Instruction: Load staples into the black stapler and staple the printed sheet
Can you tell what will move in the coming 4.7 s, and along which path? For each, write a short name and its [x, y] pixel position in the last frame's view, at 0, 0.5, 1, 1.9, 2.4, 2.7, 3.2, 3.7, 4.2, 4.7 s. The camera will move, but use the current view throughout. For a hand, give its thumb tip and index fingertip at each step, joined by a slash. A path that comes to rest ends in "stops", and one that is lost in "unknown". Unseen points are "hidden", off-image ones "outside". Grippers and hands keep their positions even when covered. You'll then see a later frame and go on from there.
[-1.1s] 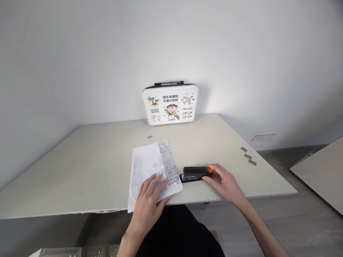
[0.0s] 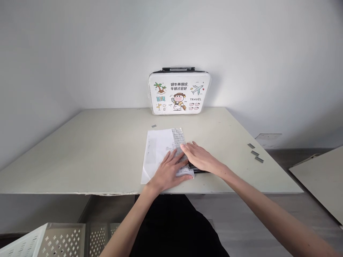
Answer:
black stapler with orange button: [199, 168] [200, 170] [199, 171] [200, 171] [199, 171] [200, 171] [210, 163] [209, 168] [232, 170] [210, 155]
printed paper sheet: [166, 155] [167, 154] [167, 154] [167, 153] [167, 154] [167, 154] [168, 154] [168, 155] [190, 154] hidden
left hand: [192, 178]/[192, 161] [193, 177]/[193, 163] [193, 178]/[193, 164] [193, 178]/[193, 165] [193, 177]/[192, 164] [194, 178]/[192, 164] [183, 179]/[183, 158] [157, 179]/[160, 162] [182, 179]/[183, 164] unknown
right hand: [182, 145]/[182, 155] [180, 149]/[179, 150] [179, 151]/[177, 152] [180, 152]/[178, 153] [180, 152]/[178, 155] [180, 155]/[177, 152] [177, 155]/[176, 148] [207, 171]/[207, 165] [232, 171]/[234, 165] [212, 156]/[212, 152]

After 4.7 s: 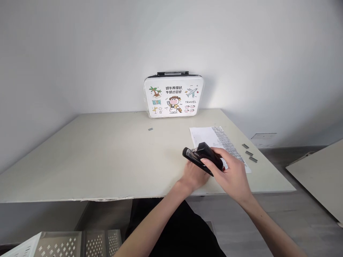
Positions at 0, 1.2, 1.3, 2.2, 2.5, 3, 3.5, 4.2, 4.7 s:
black stapler with orange button: [204, 158] [171, 163] [170, 163] [170, 163] [170, 163] [168, 163] [155, 169] stops
right hand: [205, 158]/[205, 154] [184, 157]/[179, 156] [184, 157]/[179, 156] [184, 157]/[179, 156] [184, 157]/[179, 157] [178, 161]/[176, 157] [171, 172]/[158, 171] [163, 177]/[150, 179] [163, 176]/[152, 178]

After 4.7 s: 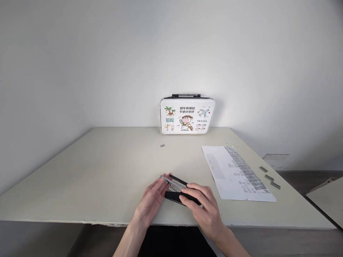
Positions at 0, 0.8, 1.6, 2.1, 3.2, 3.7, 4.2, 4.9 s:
black stapler with orange button: [180, 191] [188, 182] [158, 150] [158, 147] stops
gray staple strip: hidden [156, 188] [148, 184] hidden hidden [263, 168] stops
left hand: [164, 179]/[168, 175] [166, 184]/[164, 172] [148, 178]/[149, 174] [143, 177]/[150, 171] [151, 177]/[153, 175] stops
right hand: [188, 198]/[178, 200] [195, 187]/[193, 184] [160, 155]/[161, 149] [147, 179]/[148, 175] [259, 167]/[260, 168] [212, 194]/[209, 202] [213, 193]/[213, 203] [213, 192]/[213, 203]

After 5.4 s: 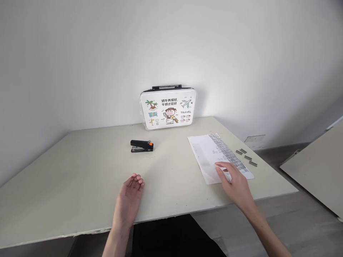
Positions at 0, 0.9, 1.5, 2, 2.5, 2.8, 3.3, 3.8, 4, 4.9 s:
black stapler with orange button: [142, 146] [142, 146] [142, 146] [142, 146] [142, 146] [142, 146] [142, 146] [142, 146] [142, 146] [166, 144]
printed paper sheet: [218, 157] [155, 202] [123, 197] [124, 194] stops
left hand: [134, 179]/[134, 177] [161, 193]/[161, 175] [122, 180]/[124, 167] [102, 171]/[106, 163] [102, 173]/[108, 164] [101, 172]/[107, 164] [100, 172]/[106, 164] [113, 154]/[111, 150] [134, 142]/[132, 137] [166, 144]/[164, 140]
right hand: [217, 170]/[215, 167] [195, 202]/[188, 187] [212, 168]/[208, 168] stops

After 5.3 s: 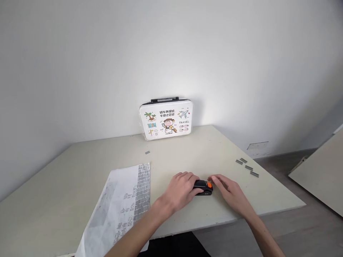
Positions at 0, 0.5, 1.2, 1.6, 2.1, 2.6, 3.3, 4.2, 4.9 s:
small gray staple strip: [147, 152] [147, 152] [147, 152] [155, 158] [165, 165] [172, 185] [172, 189] stops
left hand: [203, 190]/[200, 183] [191, 196]/[187, 188] [170, 190]/[169, 185] [149, 153]/[149, 152] [164, 166]/[168, 166] [170, 186]/[174, 183] [171, 190]/[171, 190] [172, 190]/[172, 191] [172, 193]/[172, 191]
right hand: [214, 178]/[210, 182] [212, 180]/[207, 184] [206, 190]/[204, 184] stops

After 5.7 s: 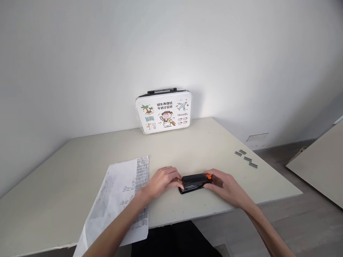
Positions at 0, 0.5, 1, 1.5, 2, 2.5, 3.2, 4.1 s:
printed paper sheet: [120, 200] [119, 201] [137, 193] [156, 178] [155, 178] [158, 175] [157, 176] [156, 178]
left hand: [185, 187]/[180, 182] [148, 219]/[147, 192] [160, 215]/[155, 186] [185, 205]/[176, 174] [178, 201]/[179, 182] [188, 199]/[183, 178] [188, 196]/[181, 171] [189, 195]/[181, 171]
right hand: [205, 183]/[203, 177] [204, 184]/[202, 179] [204, 185]/[202, 179] [204, 185]/[202, 179] [204, 185]/[203, 179] [205, 183]/[202, 177] [175, 164]/[178, 175] [173, 167]/[178, 177]

